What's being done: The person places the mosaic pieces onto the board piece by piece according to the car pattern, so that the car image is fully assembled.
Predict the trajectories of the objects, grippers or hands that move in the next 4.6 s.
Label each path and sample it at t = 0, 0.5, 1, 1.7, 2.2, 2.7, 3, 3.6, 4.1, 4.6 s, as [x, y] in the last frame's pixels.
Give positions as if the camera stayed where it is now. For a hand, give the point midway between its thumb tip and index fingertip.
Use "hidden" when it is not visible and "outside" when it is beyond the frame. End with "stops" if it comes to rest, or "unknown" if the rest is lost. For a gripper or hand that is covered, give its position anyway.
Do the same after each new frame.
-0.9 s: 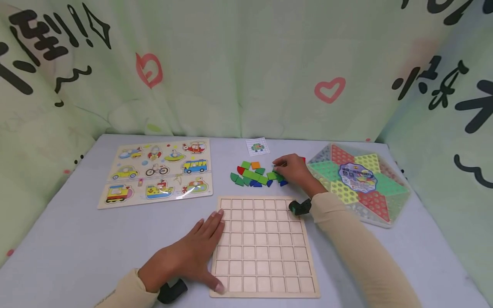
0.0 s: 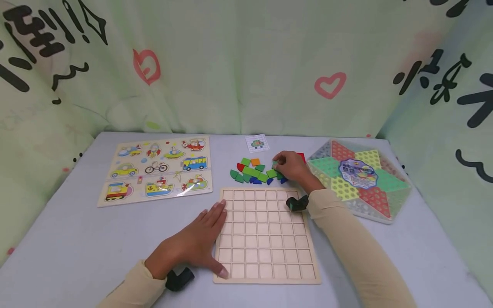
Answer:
dark green quarter-circle tile: [275, 165] [278, 160] [267, 170] [252, 195] [249, 204] [250, 214] stops
right hand: [281, 163] [283, 161] [270, 168] [258, 192] [255, 200] [255, 210] [255, 212] [255, 212] [266, 194] [280, 178]

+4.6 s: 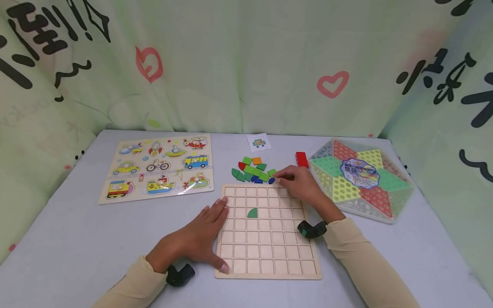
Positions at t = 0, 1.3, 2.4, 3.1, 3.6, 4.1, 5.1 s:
light green square tile: [272, 173] [272, 173] [277, 169] [269, 190] [266, 206] [263, 213] [264, 213]
right hand: [281, 177] [279, 170] [283, 168] [275, 185] [271, 201] [268, 210] [274, 198]

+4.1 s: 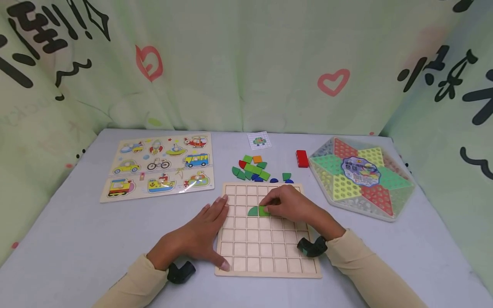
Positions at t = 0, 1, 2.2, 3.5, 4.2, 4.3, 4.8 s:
right hand: [269, 208] [274, 196] [294, 173] [291, 175] stops

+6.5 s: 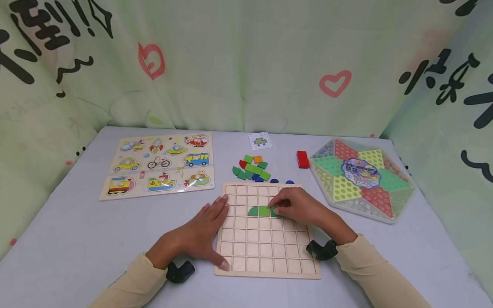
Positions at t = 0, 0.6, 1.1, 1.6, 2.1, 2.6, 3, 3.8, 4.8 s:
right hand: [278, 208] [277, 205] [277, 189] [277, 180] [275, 170] [274, 163] [272, 161] [270, 166] [270, 169]

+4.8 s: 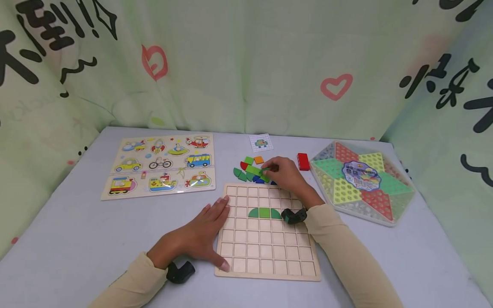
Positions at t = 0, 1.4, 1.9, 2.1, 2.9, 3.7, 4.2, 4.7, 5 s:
dark green quarter-circle tile: [263, 172] [241, 214] [240, 225] stops
right hand: [270, 170] [249, 212] [247, 222] [247, 222] [251, 208] [272, 179] stops

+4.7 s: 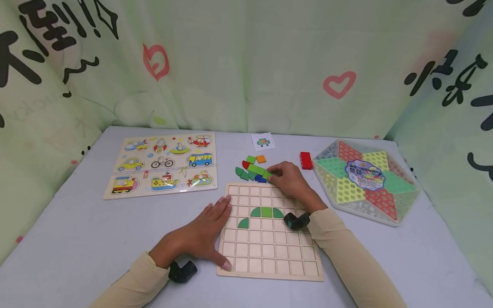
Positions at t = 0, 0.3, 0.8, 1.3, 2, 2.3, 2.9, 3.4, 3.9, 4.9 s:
light green square tile: [267, 175] [268, 176] [271, 174] [270, 173] [263, 179] [259, 190] [255, 208] [255, 221] stops
right hand: [274, 174] [275, 175] [277, 172] [277, 170] [269, 176] [265, 186] [261, 206] [262, 216] [260, 219] [261, 206]

